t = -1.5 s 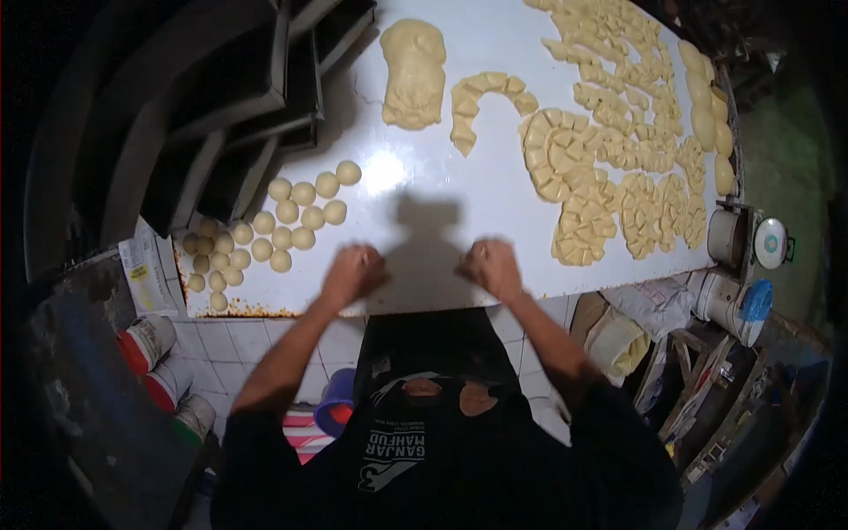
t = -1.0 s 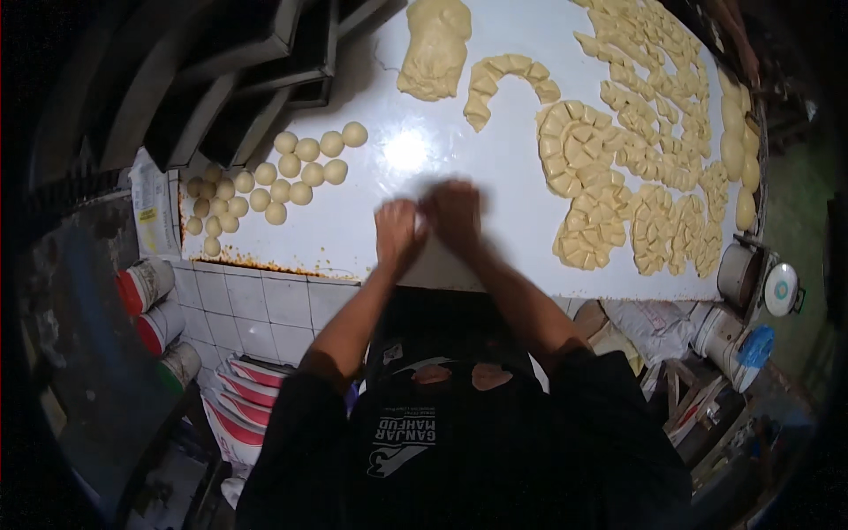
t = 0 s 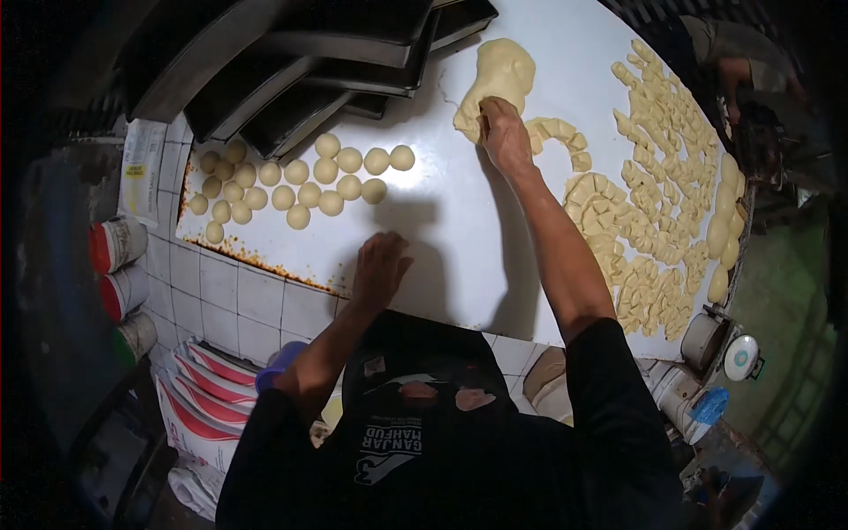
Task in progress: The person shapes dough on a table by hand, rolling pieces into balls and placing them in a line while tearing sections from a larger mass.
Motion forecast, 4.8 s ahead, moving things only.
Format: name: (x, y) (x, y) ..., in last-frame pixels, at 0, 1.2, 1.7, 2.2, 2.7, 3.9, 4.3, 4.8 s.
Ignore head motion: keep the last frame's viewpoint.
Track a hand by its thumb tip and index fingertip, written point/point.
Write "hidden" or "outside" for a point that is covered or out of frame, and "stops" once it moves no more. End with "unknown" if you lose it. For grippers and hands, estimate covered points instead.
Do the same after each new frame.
left hand: (401, 263)/(396, 248) (371, 285)/(364, 272) (404, 257)/(383, 225) (504, 166)/(499, 137) (384, 266)/(385, 240) (410, 270)/(411, 257) (454, 172)/(445, 171) (413, 273)/(407, 265)
right hand: (483, 119)/(489, 118) (295, 233)/(284, 209) (477, 247)/(485, 239) (515, 143)/(513, 125) (478, 255)/(490, 246) (457, 270)/(467, 260) (463, 262)/(472, 256) (459, 262)/(474, 258)

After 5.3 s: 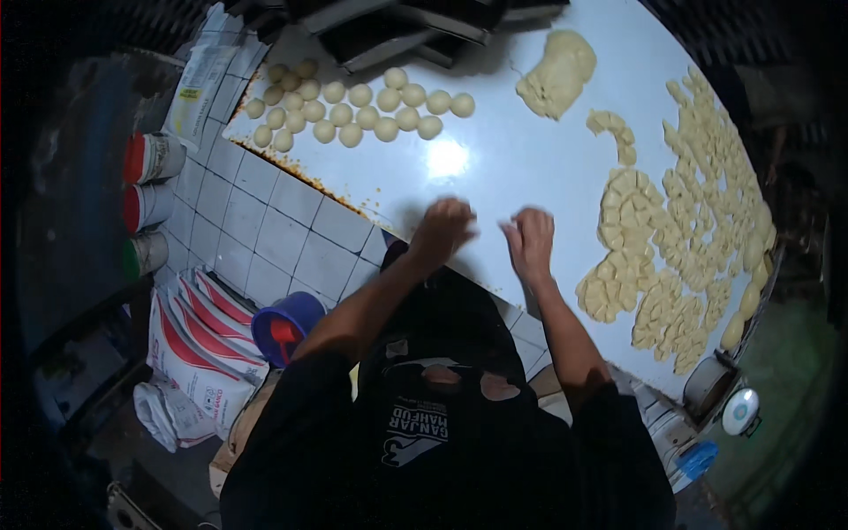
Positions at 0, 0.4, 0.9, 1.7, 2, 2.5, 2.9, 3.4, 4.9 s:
small dough ball: hidden hidden hidden hidden hidden (493, 194) (310, 136) stops
left hand: (467, 225)/(465, 216) (444, 243)/(447, 230) (393, 261)/(395, 244) (417, 277)/(419, 262) (425, 279)/(429, 265) (383, 267)/(383, 254) (370, 233)/(371, 220) (532, 202)/(529, 192) (475, 202)/(473, 195)
right hand: (515, 223)/(526, 219) (393, 159)/(411, 140) (438, 218)/(450, 211) (497, 228)/(503, 227) (474, 229)/(484, 227) (484, 204)/(484, 172) (371, 173)/(377, 157) (621, 160)/(641, 153) (513, 224)/(527, 223)

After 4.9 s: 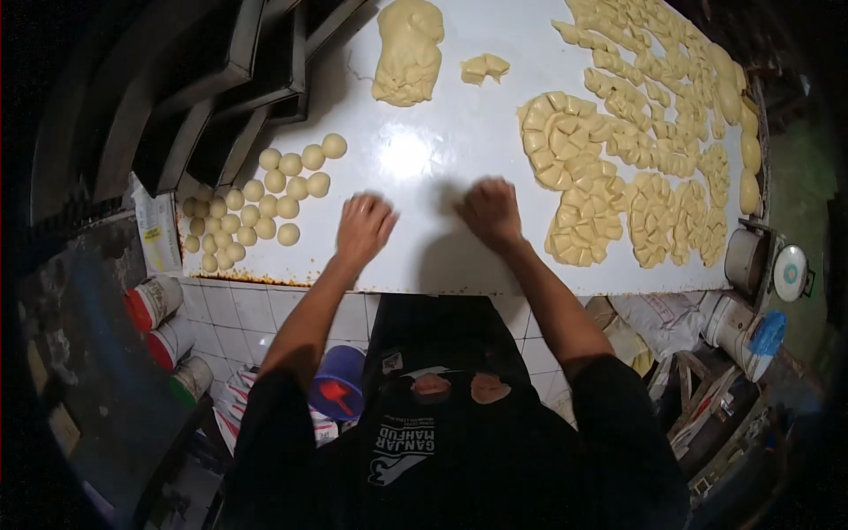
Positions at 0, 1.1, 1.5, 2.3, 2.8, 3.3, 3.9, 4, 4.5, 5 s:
small dough ball: hidden hidden hidden hidden hidden hidden (448, 210) (375, 175) (340, 169) (340, 169)
small dough ball: hidden hidden hidden hidden hidden hidden hidden hidden (378, 236) (310, 248)
left hand: (403, 221)/(397, 216) (406, 273)/(401, 262) (419, 201)/(410, 200) (415, 245)/(414, 234) (413, 255)/(403, 247) (408, 212)/(395, 210) (391, 254)/(386, 253) (396, 244)/(390, 234) (400, 274)/(368, 247) (365, 342)/(346, 328)
right hand: (452, 218)/(465, 210) (476, 265)/(479, 254) (459, 194)/(468, 186) (436, 78)/(444, 80) (450, 290)/(454, 283) (432, 209)/(444, 202) (450, 210)/(452, 193) (372, 182)/(386, 156) (377, 239)/(378, 221) (365, 199)/(374, 187)

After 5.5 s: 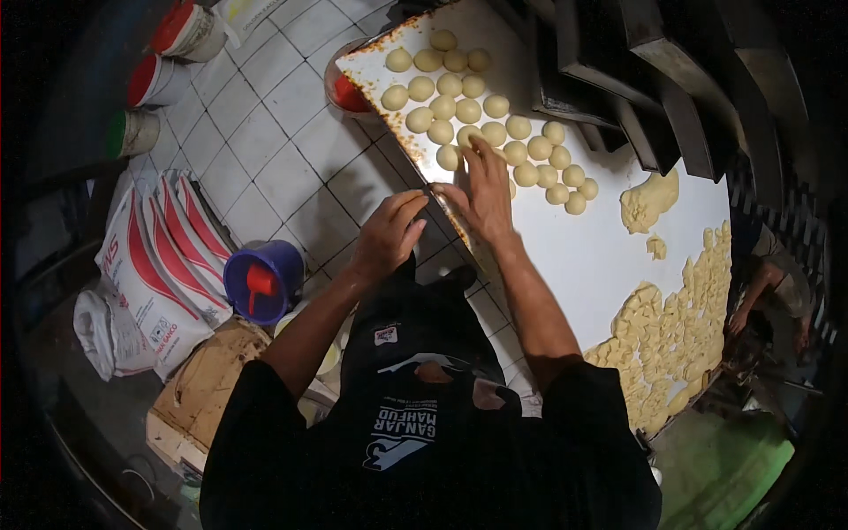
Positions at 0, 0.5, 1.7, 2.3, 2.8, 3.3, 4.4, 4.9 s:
left hand: (423, 228)/(425, 203) (622, 267)/(643, 252) (497, 261)/(500, 253) (503, 277)/(509, 270) (591, 213)/(598, 205) (523, 260)/(538, 240) (526, 276)/(530, 264) (491, 260)/(491, 255)
right hand: (444, 182)/(468, 149) (650, 247)/(661, 240) (535, 293)/(546, 293) (551, 285)/(557, 284) (528, 276)/(533, 271) (559, 272)/(571, 271) (643, 205)/(644, 204) (528, 272)/(541, 272)

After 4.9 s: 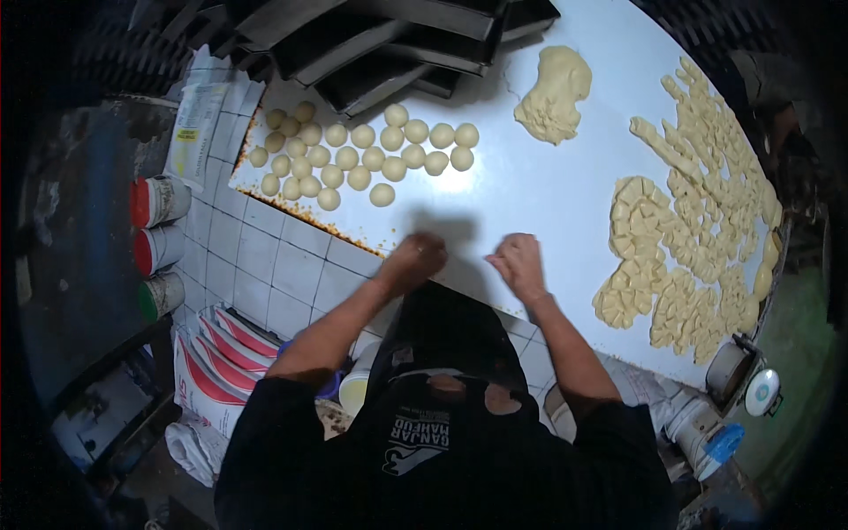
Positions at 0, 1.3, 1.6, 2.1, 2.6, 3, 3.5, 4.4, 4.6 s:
small dough ball: hidden hidden (587, 294) (472, 281) (449, 267) (432, 255) hidden hidden hidden
left hand: (445, 256)/(442, 252) (473, 229)/(484, 207) (582, 302)/(591, 285) (471, 283)/(474, 279) (462, 269)/(468, 254) (441, 261)/(448, 256) (498, 213)/(483, 203) (478, 251)/(474, 243) (469, 233)/(463, 225)
right hand: (486, 249)/(498, 243) (488, 272)/(497, 265) (585, 316)/(602, 311) (581, 308)/(598, 306) (496, 257)/(505, 262) (488, 275)/(500, 273) (500, 277)/(509, 277) (488, 240)/(503, 244) (504, 243)/(518, 244)

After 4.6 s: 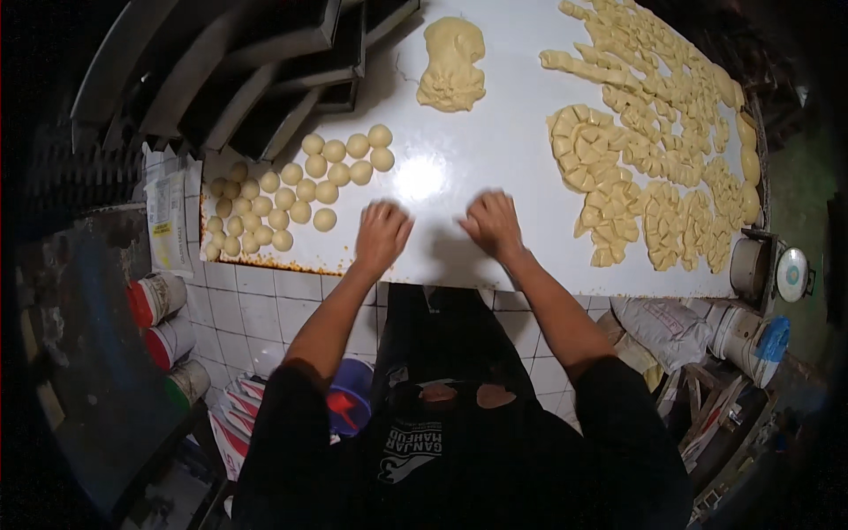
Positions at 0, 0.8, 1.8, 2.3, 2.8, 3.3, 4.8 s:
small dough ball: hidden hidden (394, 242) (309, 232) hidden hidden (303, 237)
small dough ball: hidden hidden (464, 219) (347, 203) stops
cut dough piece: hidden hidden hidden hidden (588, 248) (429, 261) hidden
cut dough piece: hidden hidden hidden hidden (608, 260) (582, 261) hidden
left hand: (419, 228)/(409, 222) (411, 261)/(409, 250) (402, 258)/(389, 226) (344, 257)/(324, 227) (585, 266)/(590, 249) (430, 268)/(428, 258) (409, 262)/(412, 246)
right hand: (455, 224)/(469, 219) (473, 84)/(479, 83) (453, 220)/(462, 194) (409, 260)/(417, 248) (610, 268)/(619, 262) (566, 272)/(578, 267) (453, 125)/(460, 116)

